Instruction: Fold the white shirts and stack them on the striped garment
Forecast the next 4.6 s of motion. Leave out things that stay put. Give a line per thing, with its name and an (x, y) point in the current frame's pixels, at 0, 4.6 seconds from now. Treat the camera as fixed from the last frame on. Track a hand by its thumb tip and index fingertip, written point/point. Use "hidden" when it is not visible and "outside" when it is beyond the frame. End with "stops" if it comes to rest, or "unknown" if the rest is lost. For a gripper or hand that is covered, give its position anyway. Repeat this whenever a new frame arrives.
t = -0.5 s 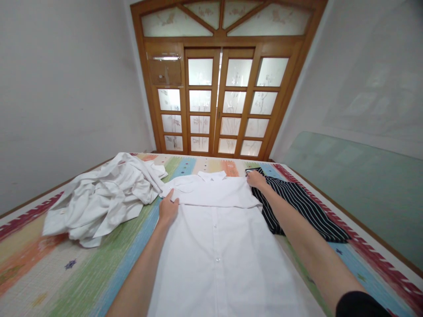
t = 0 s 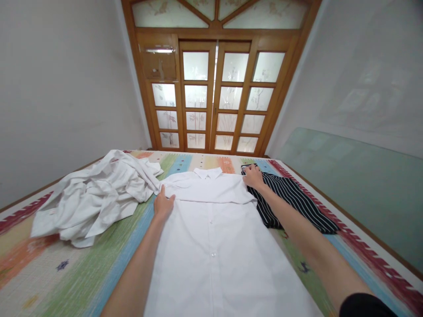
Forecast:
right hand: (247, 176)/(244, 173) (204, 200)/(202, 192)

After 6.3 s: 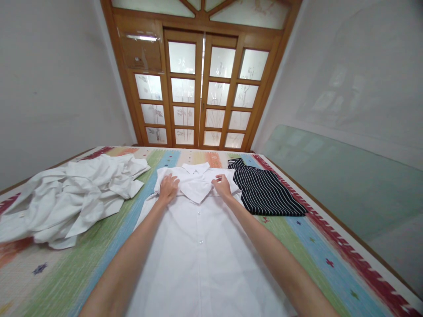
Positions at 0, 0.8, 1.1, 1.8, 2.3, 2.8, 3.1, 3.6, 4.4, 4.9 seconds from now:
left hand: (176, 183)/(178, 178) (157, 191)/(156, 183) (150, 189)/(153, 186) (150, 192)/(156, 186) (152, 191)/(153, 188) (155, 174)/(158, 169) (154, 174)/(158, 175) (160, 171)/(155, 174) (155, 185)/(156, 171) (171, 188)/(169, 181)
right hand: (214, 182)/(215, 178) (190, 186)/(191, 186) (206, 177)/(205, 180) unknown

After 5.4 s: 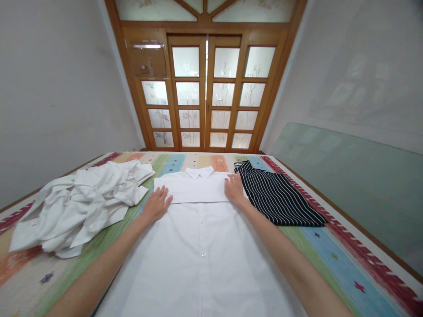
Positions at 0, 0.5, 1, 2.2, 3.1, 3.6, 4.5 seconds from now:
left hand: (170, 198)/(167, 190) (174, 217)/(176, 203) (165, 252)/(171, 229) (155, 200)/(153, 200) (146, 197)/(146, 198) (152, 198)/(151, 196) (147, 202)/(153, 198)
right hand: (226, 184)/(224, 182) (213, 203)/(215, 192) (228, 248)/(220, 226) (251, 244)/(243, 236) (250, 245)/(241, 236) (250, 245)/(241, 237) (225, 185)/(224, 182)

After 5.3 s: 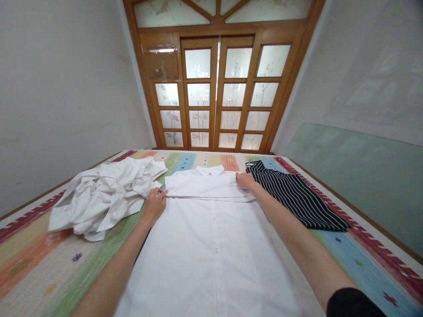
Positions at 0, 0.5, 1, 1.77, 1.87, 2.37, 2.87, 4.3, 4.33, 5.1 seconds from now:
white button-up collared shirt: (214, 232) (215, 234) (215, 238) (213, 248) (214, 251) (214, 250) (212, 252) stops
left hand: (163, 197)/(168, 193) (164, 199)/(172, 196) (165, 232)/(166, 217) (153, 232)/(152, 223) (148, 237)/(150, 229) (146, 242)/(144, 241) (146, 230)/(145, 232) (151, 236)/(138, 244) (150, 237)/(137, 244) unknown
right hand: (239, 179)/(237, 177) (224, 197)/(223, 189) (254, 251)/(246, 228) (288, 252)/(277, 238) (294, 257)/(281, 242) (291, 246)/(294, 247) (288, 233)/(287, 233) (274, 234)/(274, 231) (275, 235)/(275, 230) (293, 251)/(286, 246)

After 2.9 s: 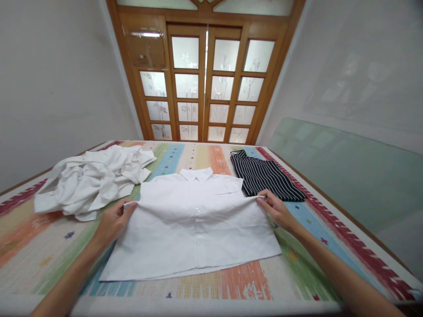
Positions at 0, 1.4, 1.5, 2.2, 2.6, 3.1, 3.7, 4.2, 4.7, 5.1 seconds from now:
white button-up collared shirt: (197, 218) (197, 224) (197, 224) (197, 221) (194, 201) (195, 203) (194, 201) (194, 202) stops
left hand: (137, 205)/(136, 208) (142, 213)/(130, 220) (141, 213)/(129, 220) unknown
right hand: (257, 200)/(257, 202) (249, 205)/(250, 204) (250, 206)/(251, 203) (260, 213)/(257, 212) (251, 184)/(247, 179) (242, 176)/(240, 177) (249, 209)/(256, 213) (253, 211)/(260, 218) (253, 220)/(263, 228) (254, 224)/(268, 231)

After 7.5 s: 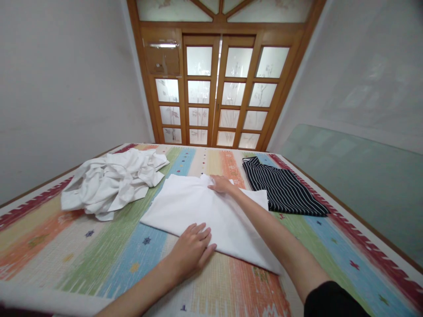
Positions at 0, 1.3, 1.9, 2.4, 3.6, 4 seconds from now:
white button-up collared shirt: (208, 216) (210, 215) (211, 211) (211, 205) (208, 222) (210, 216)
left hand: (213, 247)/(214, 240) (189, 194)/(186, 189) (185, 187)/(182, 187) (174, 165)/(168, 165) (201, 197)/(202, 191) (190, 200)/(188, 201)
right hand: (208, 187)/(210, 177) (236, 197)/(234, 187) (242, 188)/(241, 185) (262, 175)/(261, 172) (227, 271)/(212, 251) (245, 230)/(233, 225)

